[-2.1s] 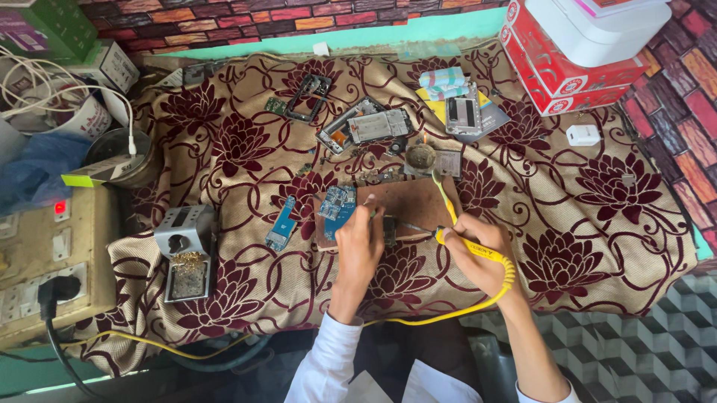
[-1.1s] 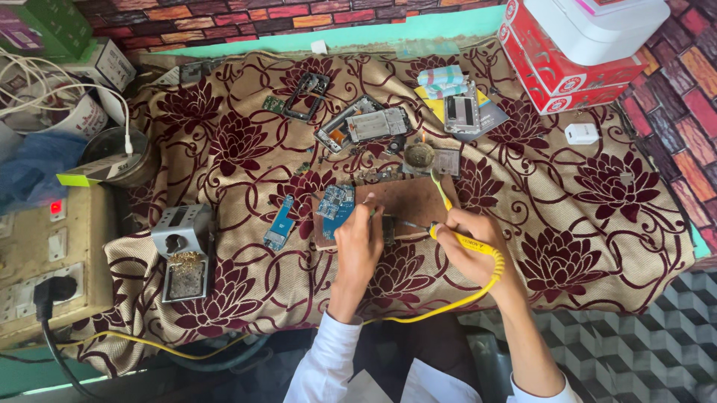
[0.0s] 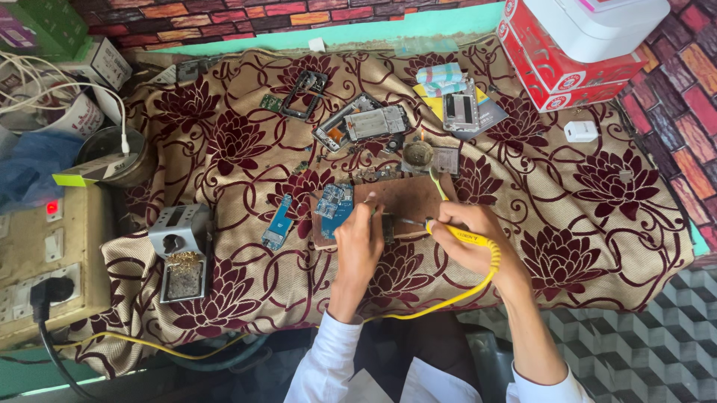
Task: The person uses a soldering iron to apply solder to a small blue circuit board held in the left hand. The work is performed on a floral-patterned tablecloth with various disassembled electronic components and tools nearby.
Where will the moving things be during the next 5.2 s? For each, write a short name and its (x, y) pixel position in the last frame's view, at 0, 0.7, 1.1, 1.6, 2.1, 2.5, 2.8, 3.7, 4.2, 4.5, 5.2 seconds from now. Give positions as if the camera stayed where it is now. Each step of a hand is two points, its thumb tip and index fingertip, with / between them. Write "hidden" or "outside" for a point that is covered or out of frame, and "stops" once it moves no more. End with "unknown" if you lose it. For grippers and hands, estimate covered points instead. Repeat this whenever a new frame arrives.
yellow soldering iron: (440, 229) (439, 230) (446, 231) (451, 241) (441, 235) (446, 233) stops
right hand: (432, 227)/(449, 235) (429, 228)/(448, 235) (441, 227)/(453, 234) (449, 236)/(459, 246) (433, 234)/(450, 242) (440, 229)/(457, 238) stops

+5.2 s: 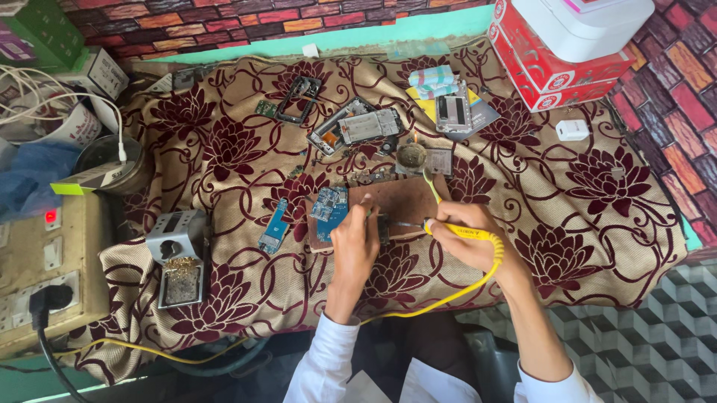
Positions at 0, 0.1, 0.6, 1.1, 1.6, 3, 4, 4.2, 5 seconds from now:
right hand: (431, 227)/(447, 236) (429, 230)/(446, 237) (432, 228)/(448, 237) (446, 228)/(455, 240) (443, 230)/(453, 241) (433, 224)/(447, 232) (426, 232)/(444, 233) (428, 225)/(448, 231) (432, 229)/(448, 235)

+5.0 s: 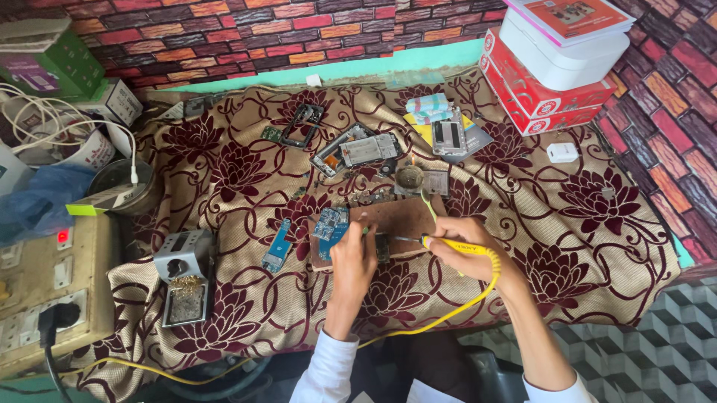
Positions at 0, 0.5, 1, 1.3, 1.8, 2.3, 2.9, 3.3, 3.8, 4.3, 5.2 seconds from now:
yellow soldering iron: (438, 243) (446, 248) (438, 265) (432, 270) (437, 264) (437, 266) (436, 267) (436, 268) (434, 269) stops
small green screwdriver with white cap: (365, 227) (364, 228) (364, 229) (364, 229) (367, 229) (355, 211) (370, 238) (371, 237) (374, 243) (348, 213) (363, 235)
left hand: (370, 229)/(365, 224) (370, 229)/(365, 224) (370, 229)/(365, 221) (370, 230)/(366, 224) (371, 233)/(368, 226) (362, 214)/(354, 193) (368, 244)/(373, 231) (367, 243)/(369, 231) (364, 248)/(372, 239) (355, 215)/(354, 211) (361, 219)/(357, 242)
right hand: (429, 245)/(444, 251) (440, 246)/(450, 255) (433, 262)/(440, 270) (423, 267)/(435, 274) (431, 258)/(444, 272) (430, 263)/(440, 271) (429, 264)/(439, 272) (428, 266)/(438, 273) (427, 267)/(436, 273) stops

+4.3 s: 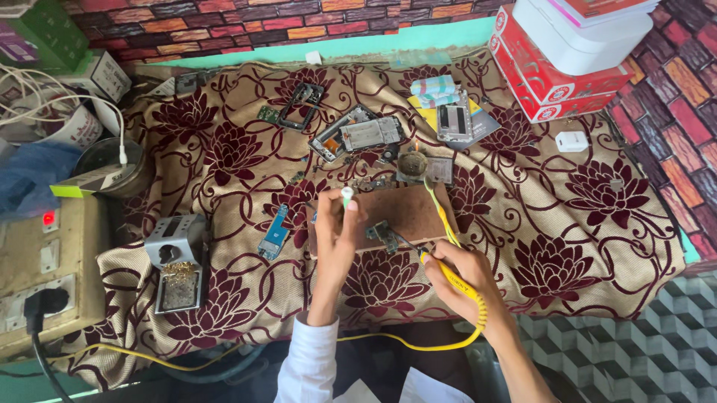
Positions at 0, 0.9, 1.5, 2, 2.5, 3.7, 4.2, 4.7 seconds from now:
yellow soldering iron: (434, 263) (431, 264) (429, 262) (437, 252) (427, 254) (417, 244) (424, 253) (423, 252)
small green screwdriver with white cap: (346, 201) (361, 223) stops
left hand: (354, 203)/(352, 200) (359, 207)/(354, 231) stops
right hand: (427, 262)/(437, 268) (424, 263)/(434, 270) (423, 262)/(435, 272) (436, 250)/(441, 260) (421, 252)/(432, 264) (414, 241)/(426, 250) (423, 250)/(431, 259) (421, 248)/(427, 258)

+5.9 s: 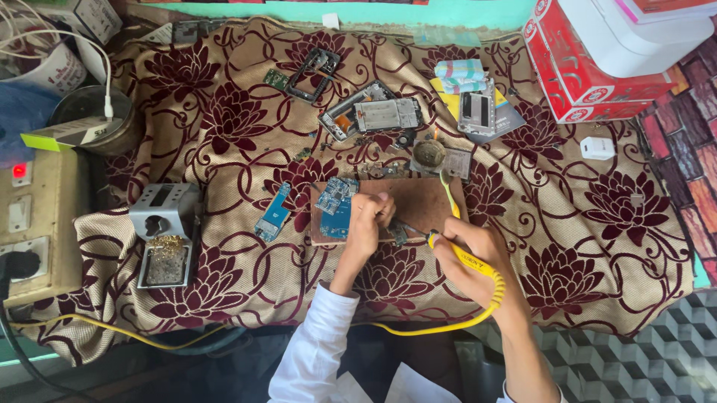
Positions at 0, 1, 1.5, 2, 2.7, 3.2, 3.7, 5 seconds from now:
yellow soldering iron: (443, 245) (439, 250) (442, 249) (443, 250) (440, 251) (465, 259) (457, 259) (449, 255)
right hand: (436, 241)/(450, 253) (432, 250)/(445, 257) (433, 246)/(448, 257) (436, 249)/(450, 259) (432, 247)/(446, 259) (465, 257)/(469, 269) (454, 256)/(459, 268) (442, 253)/(451, 264)

